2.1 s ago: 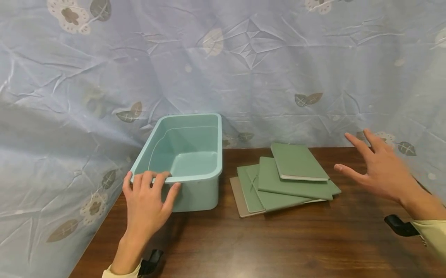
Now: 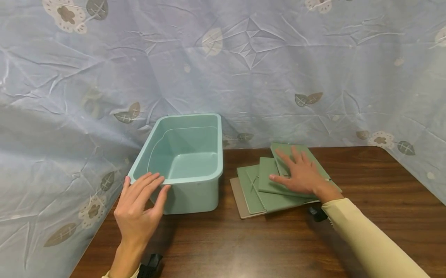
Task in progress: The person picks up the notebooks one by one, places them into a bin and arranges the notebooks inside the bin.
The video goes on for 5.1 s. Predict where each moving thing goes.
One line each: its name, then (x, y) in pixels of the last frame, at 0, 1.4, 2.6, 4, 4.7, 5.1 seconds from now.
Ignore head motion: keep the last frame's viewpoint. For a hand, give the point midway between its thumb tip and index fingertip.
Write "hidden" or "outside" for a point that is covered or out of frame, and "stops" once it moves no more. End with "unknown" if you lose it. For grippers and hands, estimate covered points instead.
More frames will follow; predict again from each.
small green notebook: (298, 162) (298, 162) (297, 161) (297, 162) (294, 152) (289, 150)
right hand: (265, 162) (267, 166) (272, 165) (272, 167) (285, 146) (287, 136)

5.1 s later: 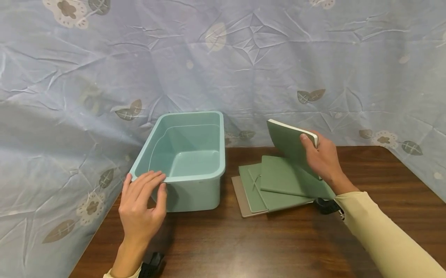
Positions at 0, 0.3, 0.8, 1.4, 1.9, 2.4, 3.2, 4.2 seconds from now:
small green notebook: (293, 147) (285, 145) (276, 137) (264, 129) (251, 125) (232, 132) stops
right hand: (291, 134) (286, 129) (278, 119) (267, 109) (255, 105) (236, 111) (233, 116) (231, 121)

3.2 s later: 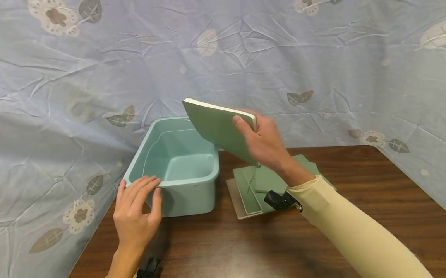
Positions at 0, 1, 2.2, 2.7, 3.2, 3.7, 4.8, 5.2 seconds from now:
small green notebook: (222, 130) (221, 130) (216, 133) (217, 131) (169, 150) stops
right hand: (226, 118) (223, 122) (218, 113) (218, 111) (217, 116) (220, 118) (226, 122) (230, 123)

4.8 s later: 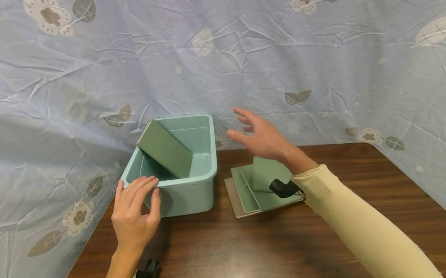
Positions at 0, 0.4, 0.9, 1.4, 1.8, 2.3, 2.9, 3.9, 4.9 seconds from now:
right hand: (223, 121) (227, 123) (235, 124) (238, 125) (242, 128) (245, 151) (247, 167) (247, 176) unknown

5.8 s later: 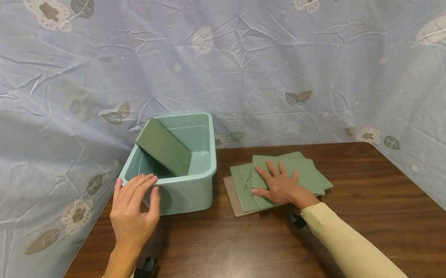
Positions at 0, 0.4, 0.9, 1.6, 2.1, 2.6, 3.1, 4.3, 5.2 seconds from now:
thin green notebook: (287, 175) (287, 175) (287, 174) (288, 173) (288, 172) (289, 170) (289, 170) (289, 147) (275, 135)
right hand: (247, 175) (246, 176) (247, 177) (250, 175) (253, 173) (254, 172) (259, 172) (265, 144) (254, 131)

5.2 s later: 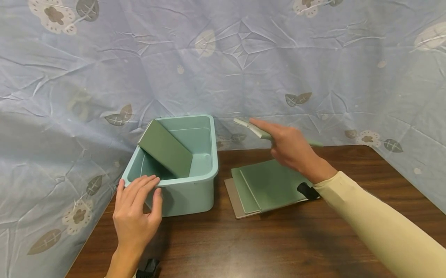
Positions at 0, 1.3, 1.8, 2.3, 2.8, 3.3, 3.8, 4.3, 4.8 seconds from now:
thin green notebook: (277, 134) (254, 127) (235, 129) (226, 144) (226, 144) (225, 146) stops
right hand: (256, 131) (232, 126) (214, 131) (205, 152) (207, 158) stops

